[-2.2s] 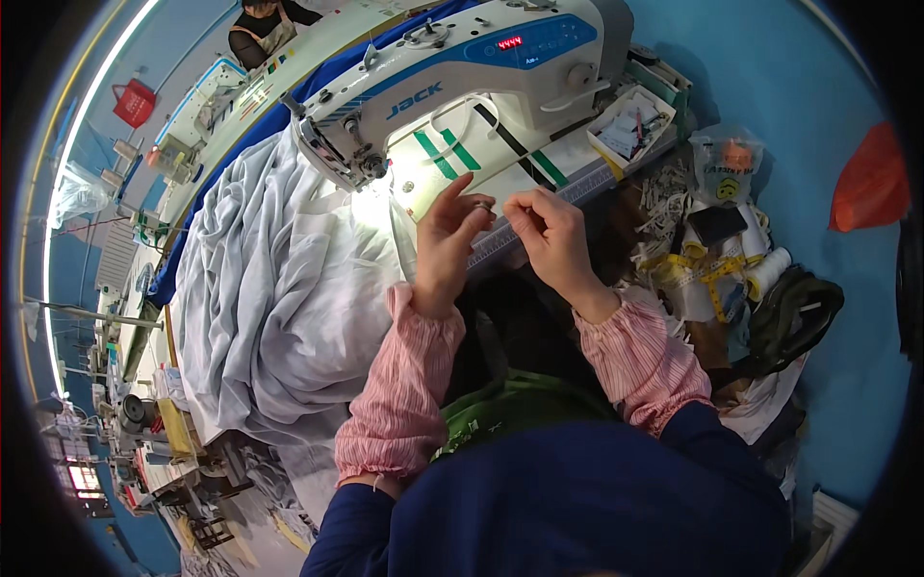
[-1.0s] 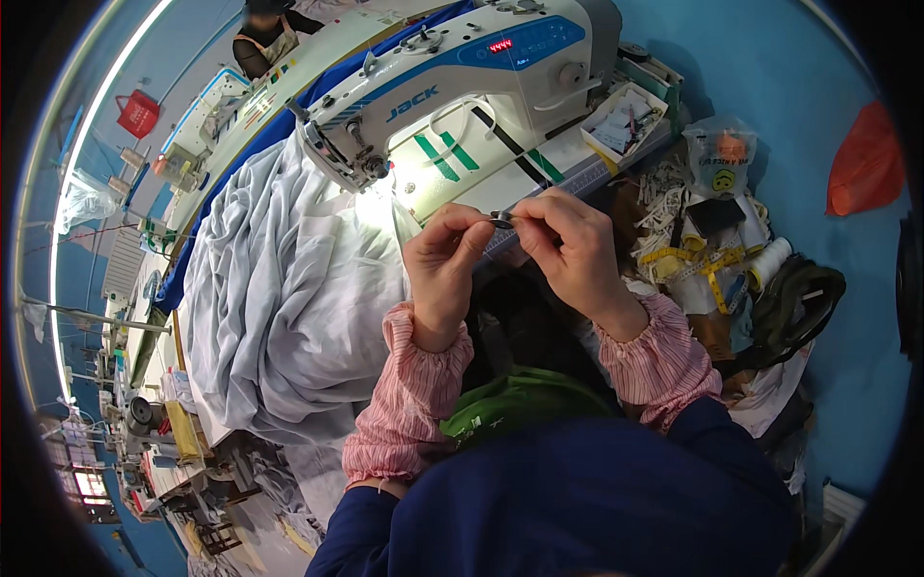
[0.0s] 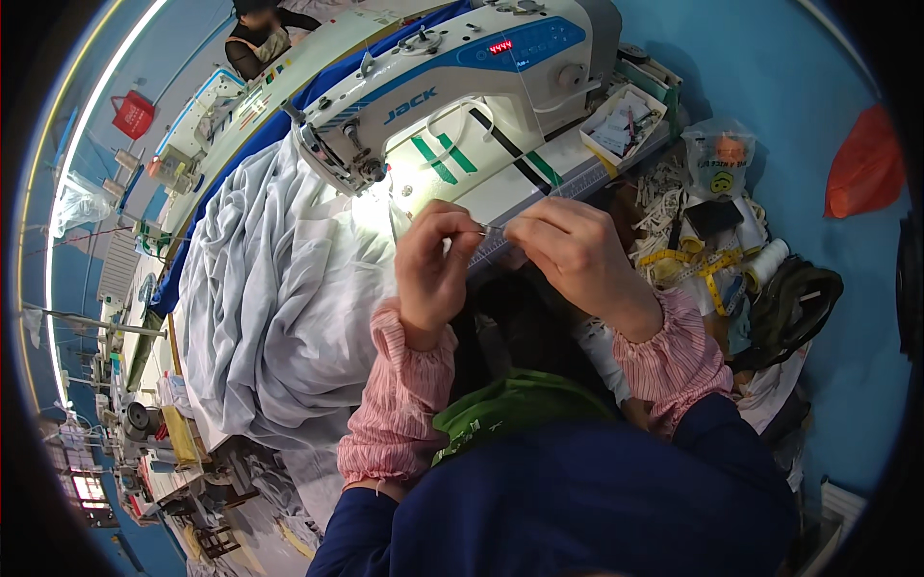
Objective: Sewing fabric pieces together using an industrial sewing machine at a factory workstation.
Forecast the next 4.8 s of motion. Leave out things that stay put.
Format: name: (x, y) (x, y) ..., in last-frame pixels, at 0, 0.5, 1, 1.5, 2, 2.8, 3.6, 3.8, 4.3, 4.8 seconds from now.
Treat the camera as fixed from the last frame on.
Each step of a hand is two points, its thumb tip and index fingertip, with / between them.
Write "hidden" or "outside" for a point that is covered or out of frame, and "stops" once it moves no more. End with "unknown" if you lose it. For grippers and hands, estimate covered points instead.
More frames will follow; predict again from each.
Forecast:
small metal bobbin: (494, 231) (524, 215) (517, 194) (487, 127) (465, 70) (457, 16) (420, 37) stops
left hand: (482, 235)/(478, 232) (511, 217)/(511, 222) (503, 191)/(503, 195) (479, 133)/(480, 138) (465, 76)/(468, 82) (444, 18)/(451, 27) (477, 55)/(503, 95) (470, 72)/(492, 109) (459, 154)/(472, 203) (370, 321)/(397, 347)
right hand: (523, 237)/(517, 227) (530, 210)/(529, 202) (525, 184)/(523, 176) (508, 138)/(507, 128) (494, 77)/(494, 69) (465, 20)/(463, 15) (427, 34)/(422, 26) (429, 37)/(424, 30) (451, 16)/(436, 27) outside

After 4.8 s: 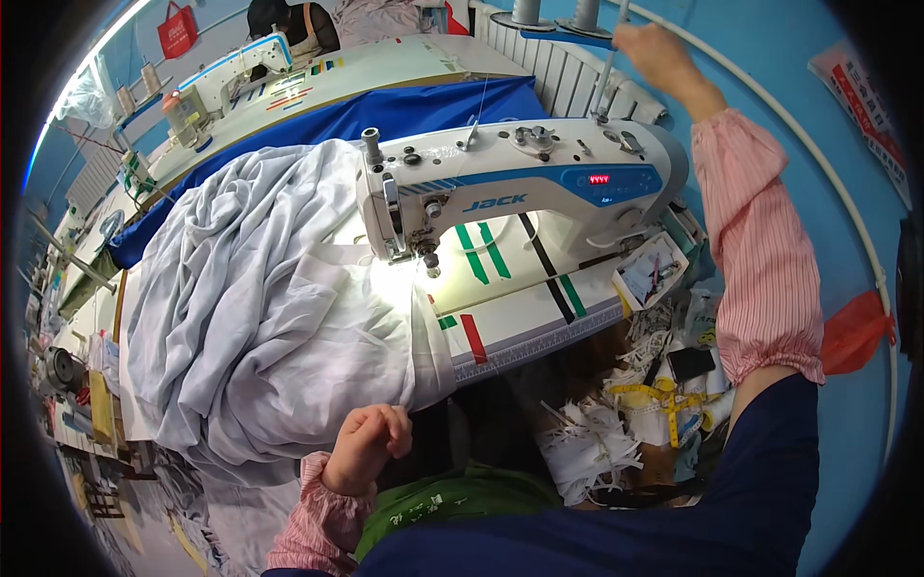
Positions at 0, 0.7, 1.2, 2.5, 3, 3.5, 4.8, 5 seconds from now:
large light grey fabric: (274, 306) (267, 318) (269, 312) (286, 309) (290, 292) stops
left hand: (377, 410)/(396, 440) (361, 348)/(353, 333) (295, 296)/(277, 291) (417, 300)/(404, 251) (417, 304)/(405, 252) (417, 302)/(412, 262) (415, 304)/(399, 252) (413, 307)/(398, 254)
right hand: (623, 44)/(623, 41) (436, 324)/(415, 322) (446, 402)/(441, 400) (425, 324)/(433, 285) (428, 327)/(431, 291) (413, 315)/(414, 290) (426, 266)/(424, 254) (422, 283)/(419, 275)

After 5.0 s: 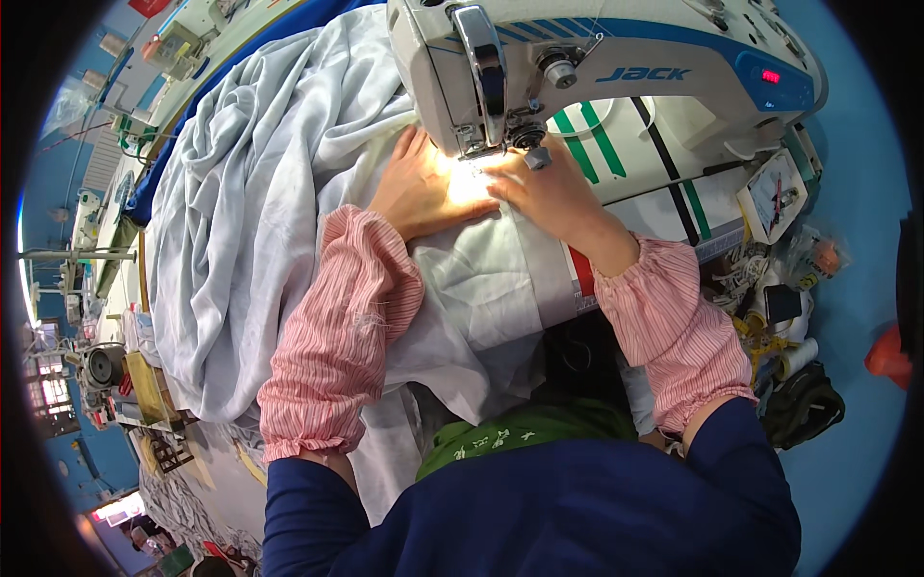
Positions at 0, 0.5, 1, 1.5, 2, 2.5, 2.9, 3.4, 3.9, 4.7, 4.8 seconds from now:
large light grey fabric: (315, 216) (311, 213) (329, 240) (346, 263) (349, 254) (344, 239) (342, 229) (342, 241) (348, 252) (323, 240) (319, 236)
left hand: (491, 209)/(464, 139) (489, 191)/(467, 124) (451, 277)/(436, 197) (440, 306)/(459, 296) (487, 308)/(484, 291) (485, 319)/(505, 282) (459, 253)/(484, 220) (472, 291)/(483, 276) (472, 299)/(500, 279) (477, 297)/(496, 266) (467, 284)/(488, 251)
right hand: (503, 178)/(499, 168) (515, 190)/(499, 178) (553, 342)/(561, 320) (534, 375)/(537, 359) (552, 373)/(568, 320) (539, 404)/(535, 379) (532, 388)/(530, 364) (521, 360)/(520, 345) (519, 353)/(523, 305) (541, 280)/(526, 270) (536, 267)/(519, 257)

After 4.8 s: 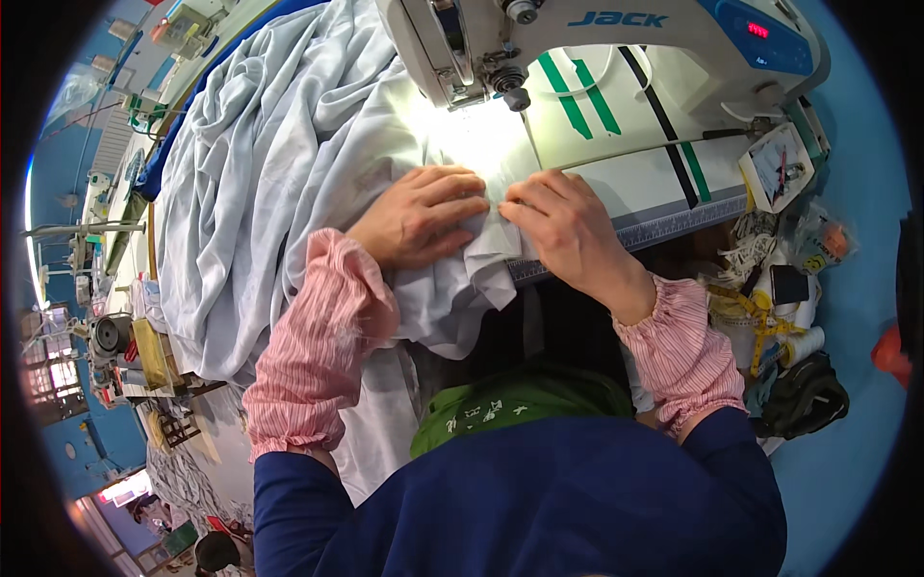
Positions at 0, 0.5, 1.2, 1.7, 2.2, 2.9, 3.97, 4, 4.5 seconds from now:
large light grey fabric: (318, 188) (315, 191) (319, 172) (299, 192) (308, 181) (293, 172) (286, 172) (288, 174) (282, 164)
left hand: (462, 237)/(483, 204) (386, 264)/(354, 218) (259, 157)/(286, 128) (474, 226)/(487, 209) (475, 241)/(485, 227) (457, 205)/(473, 190) (468, 196)/(477, 171) (469, 198)/(478, 175) (449, 172)/(464, 154)
right hand: (530, 220)/(512, 210) (523, 198)/(508, 194) (527, 206)/(512, 204) (516, 241)/(502, 231) (527, 258)/(504, 238) (516, 196)/(499, 181) (591, 119)/(578, 109) (577, 133)/(559, 122) (508, 153)/(489, 145)

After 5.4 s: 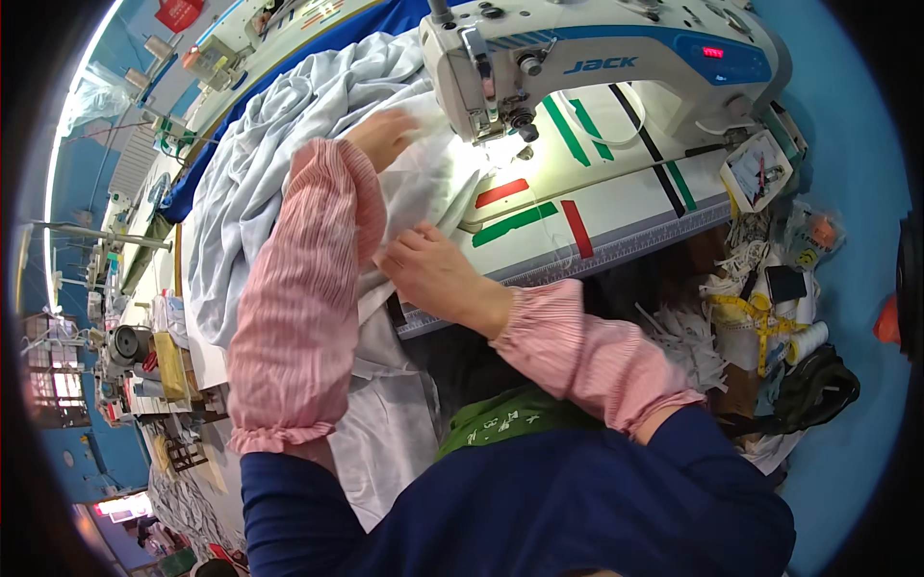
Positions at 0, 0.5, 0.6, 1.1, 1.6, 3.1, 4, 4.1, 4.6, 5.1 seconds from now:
large light grey fabric: (303, 180) (356, 218) (361, 215) (367, 249) (380, 243) (362, 213) (349, 208) stops
left hand: (402, 151)/(403, 139) (349, 301)/(313, 310) (375, 288)/(345, 293) (486, 348)/(485, 341) (553, 378)/(552, 371) (543, 240)/(544, 212) (468, 185)/(470, 185) (463, 186)/(466, 185) (458, 185)/(460, 177) (457, 184)/(459, 180)
right hand: (408, 281)/(390, 260) (551, 323)/(539, 316) (554, 326)/(545, 318) (517, 338)/(511, 329) (548, 371)/(544, 368) (572, 220)/(579, 215) (504, 160)/(515, 152) (507, 157)/(516, 149) (522, 180)/(526, 159) (525, 175)/(537, 149)

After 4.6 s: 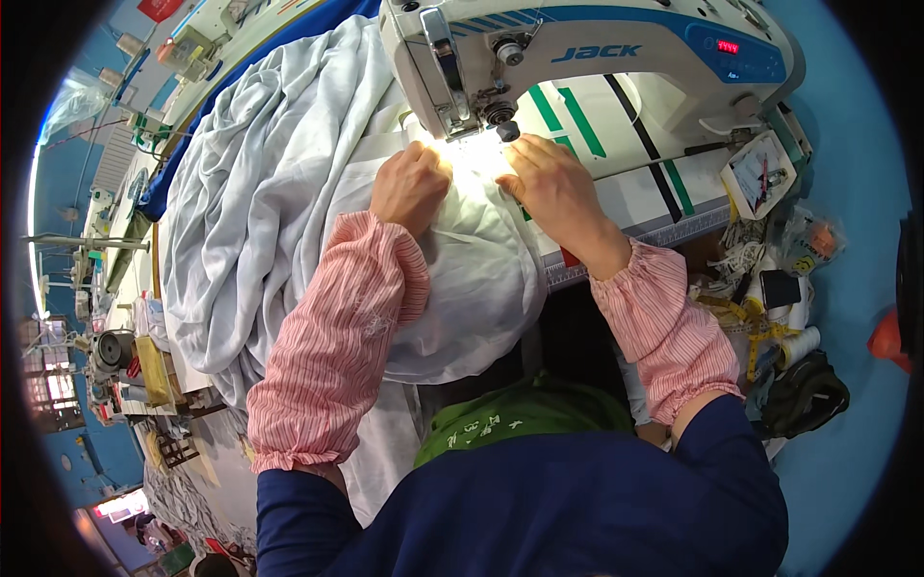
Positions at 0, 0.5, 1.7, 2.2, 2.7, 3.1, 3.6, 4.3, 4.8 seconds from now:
large light grey fabric: (318, 209) (321, 207) (314, 211) (309, 210) (327, 263) (329, 402) (372, 468) (337, 284) (328, 248)
left hand: (434, 180)/(436, 172) (433, 180)/(435, 175) (437, 182)/(437, 178) (420, 171)/(422, 164) (344, 272)/(341, 259) (317, 381)/(316, 371) (507, 541)/(504, 542) (479, 261)/(480, 228) (436, 218)/(415, 176)
right hand: (503, 177)/(508, 153) (507, 171)/(521, 142) (490, 152)/(499, 145) (527, 241)/(523, 233) (476, 368)/(464, 331) (451, 529)/(423, 487) (545, 532)/(533, 534) (554, 429)/(550, 428) (547, 370)/(540, 366)

